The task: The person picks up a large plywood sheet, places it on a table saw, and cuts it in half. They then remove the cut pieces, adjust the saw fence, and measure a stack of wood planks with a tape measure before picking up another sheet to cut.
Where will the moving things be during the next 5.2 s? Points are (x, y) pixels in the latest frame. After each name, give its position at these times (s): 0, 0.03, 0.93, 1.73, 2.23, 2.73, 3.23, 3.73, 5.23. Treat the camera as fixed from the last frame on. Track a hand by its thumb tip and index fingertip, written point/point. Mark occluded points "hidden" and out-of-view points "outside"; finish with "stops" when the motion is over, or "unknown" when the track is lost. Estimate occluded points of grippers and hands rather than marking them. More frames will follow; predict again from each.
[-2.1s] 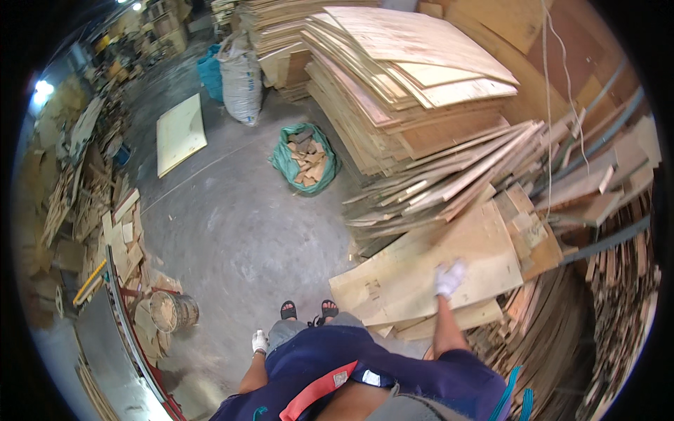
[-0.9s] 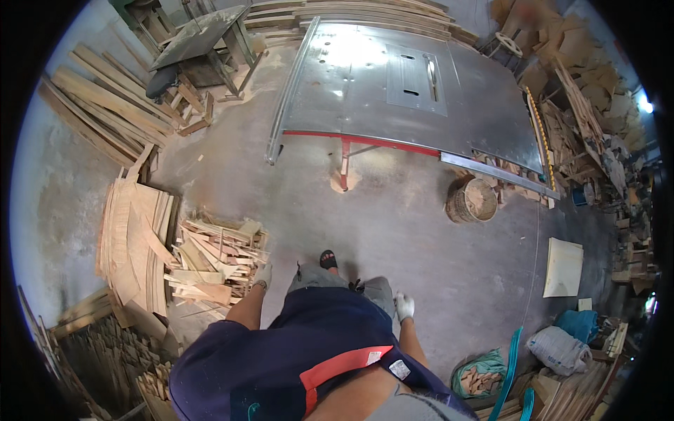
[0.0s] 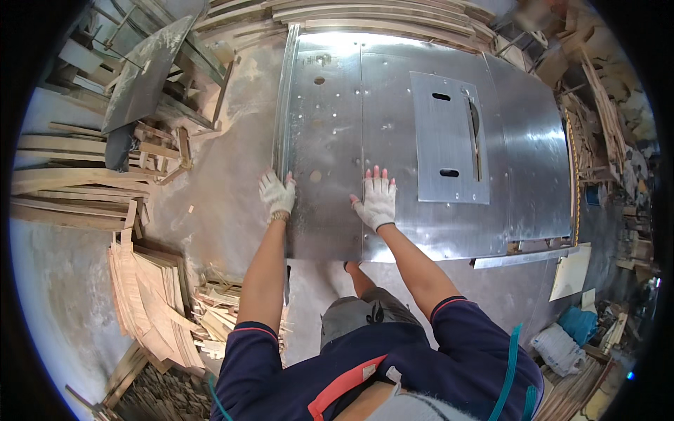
long metal saw fence: (281, 147) (281, 147) (282, 113) (282, 124) (278, 145) (281, 148) (281, 146) (300, 147) (328, 146)
left hand: (290, 178)/(268, 171) (290, 169)/(268, 162) (290, 137)/(274, 133) (292, 125)/(274, 121) (295, 137)/(277, 122) (294, 175)/(277, 158) (293, 174)/(275, 154) (316, 163)/(295, 139) (329, 137)/(321, 114)
right hand: (355, 195)/(372, 169) (354, 188)/(371, 163) (357, 45)/(374, 33) (303, 149)/(298, 123) (291, 281)/(292, 257) (295, 246)/(289, 245) (289, 258)/(286, 259) (304, 261)/(303, 266) (321, 245)/(340, 214)

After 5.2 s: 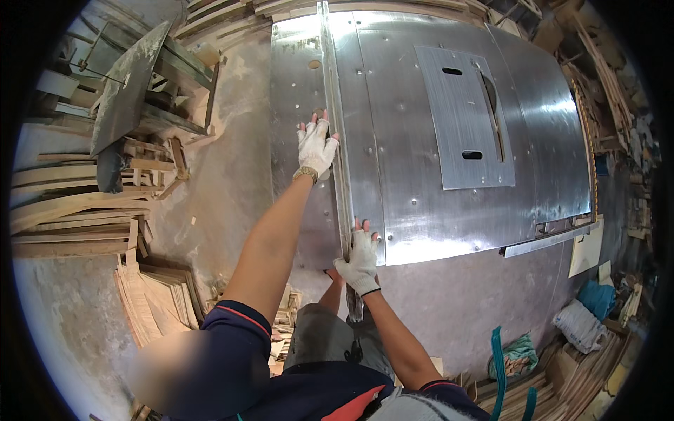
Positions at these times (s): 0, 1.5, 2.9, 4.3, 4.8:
long metal saw fence: (338, 147) (339, 148) (341, 157) (339, 162) (339, 145)
left hand: (336, 136)/(324, 112) (338, 141)/(327, 118) (355, 155)/(322, 125) (354, 158)/(321, 127) (351, 162)/(325, 130)
right hand: (340, 258)/(358, 221) (342, 262)/(362, 224) (341, 274)/(361, 238) (341, 281)/(359, 246) (342, 282)/(360, 246)

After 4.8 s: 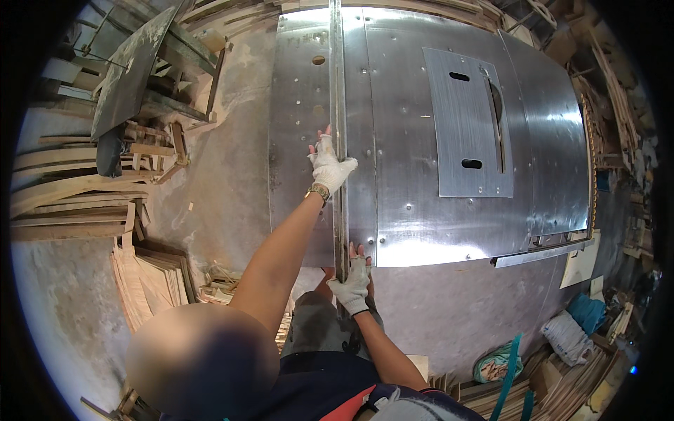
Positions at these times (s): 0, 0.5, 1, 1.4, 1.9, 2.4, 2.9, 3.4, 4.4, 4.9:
long metal saw fence: (339, 142) (339, 146) (339, 145) (338, 144) (354, 163) (361, 182) (364, 173) (337, 136) (333, 137) (337, 171)
left hand: (350, 160)/(327, 126) (349, 159)/(328, 127) (351, 159)/(329, 126) (350, 160)/(328, 126) (350, 160)/(323, 129) (338, 152)/(317, 122) (344, 156)/(319, 126) (345, 159)/(321, 126) (348, 161)/(322, 129) (348, 154)/(318, 123)
right hand: (334, 278)/(354, 244) (334, 277)/(354, 244) (334, 277)/(353, 244) (335, 276)/(355, 244) (325, 277)/(340, 247) (318, 274)/(340, 238) (325, 271)/(346, 240) (330, 277)/(352, 244) (334, 278)/(352, 244) (364, 289)/(372, 285)

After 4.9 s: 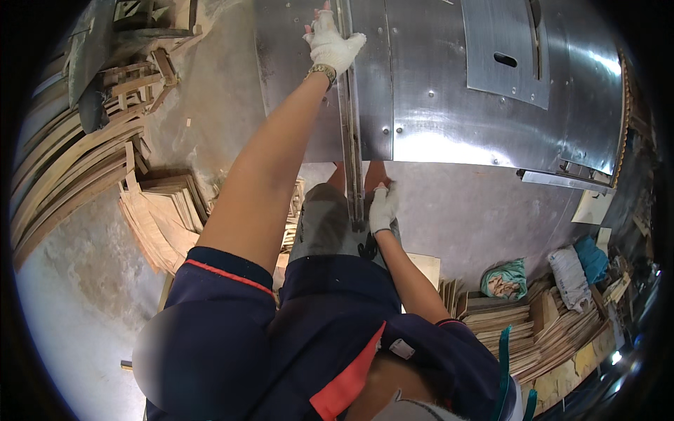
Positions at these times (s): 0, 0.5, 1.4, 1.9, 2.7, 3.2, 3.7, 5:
long metal saw fence: (345, 53) (346, 61) (348, 55) (350, 54) (422, 105) (422, 105) hidden hidden
teal tape measure: (603, 170) (603, 170) (603, 170) (603, 170) (603, 170) (603, 170) (601, 152) (583, 294)
left hand: (358, 38)/(320, 6) (356, 35)/(316, 4) (355, 37)/(318, 6) (353, 40)/(321, 11) (465, 190)/(466, 160) (588, 191)/(593, 175) (598, 155)/(601, 149) (585, 294)/(583, 292)
right hand: (377, 186)/(385, 181) (365, 173)/(345, 173) (353, 163)/(350, 164) (402, 194)/(409, 189) (426, 259)/(420, 253) (461, 252)/(456, 249) (508, 262)/(501, 257) (586, 297)/(583, 290)

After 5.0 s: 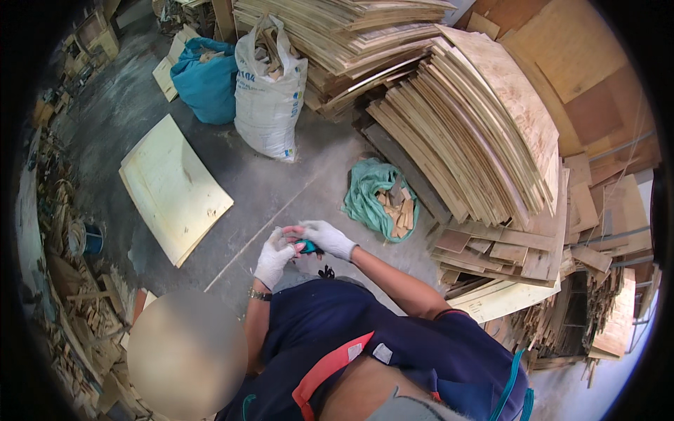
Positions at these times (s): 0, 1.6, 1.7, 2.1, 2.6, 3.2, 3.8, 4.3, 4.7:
teal tape measure: (306, 246) (384, 96) (388, 92) (455, 78) (411, 66) (397, 70) (395, 76) (385, 77) (372, 170)
left hand: (301, 245)/(297, 230) (226, 117)/(233, 122) (215, 121)/(223, 124) (237, 143)/(252, 148) (226, 180)/(239, 183) (227, 184)/(240, 187) (225, 181)/(239, 185) (225, 178)/(239, 185) (216, 169)/(228, 178)
right hand: (297, 231)/(295, 230) (397, 133)/(393, 131) (411, 133)/(409, 133) (454, 85)/(463, 91) (402, 66)/(420, 68) (392, 72)/(409, 72) (393, 81)/(406, 81) (380, 82)/(396, 86) (368, 175)/(379, 175)

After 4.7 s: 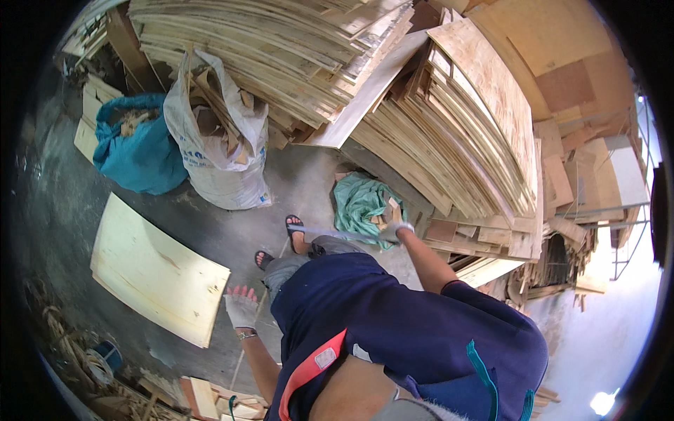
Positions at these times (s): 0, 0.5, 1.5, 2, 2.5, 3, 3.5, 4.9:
teal tape measure: (383, 234) (377, 323) (368, 373) hidden hidden hidden hidden (508, 300)
left hand: (225, 289)/(238, 285) (229, 241)/(238, 246) (370, 327)/(365, 321) (439, 382)/(434, 380) (466, 353)/(462, 350) (478, 307)/(471, 306) (498, 313)/(491, 311) (508, 290)/(503, 291)
right hand: (377, 236)/(385, 227) (365, 316)/(366, 326) (368, 367)/(364, 374) (363, 373)/(357, 377) (400, 363)/(393, 364) (415, 346)/(407, 348) (424, 343)/(419, 346) (509, 301)/(508, 296)

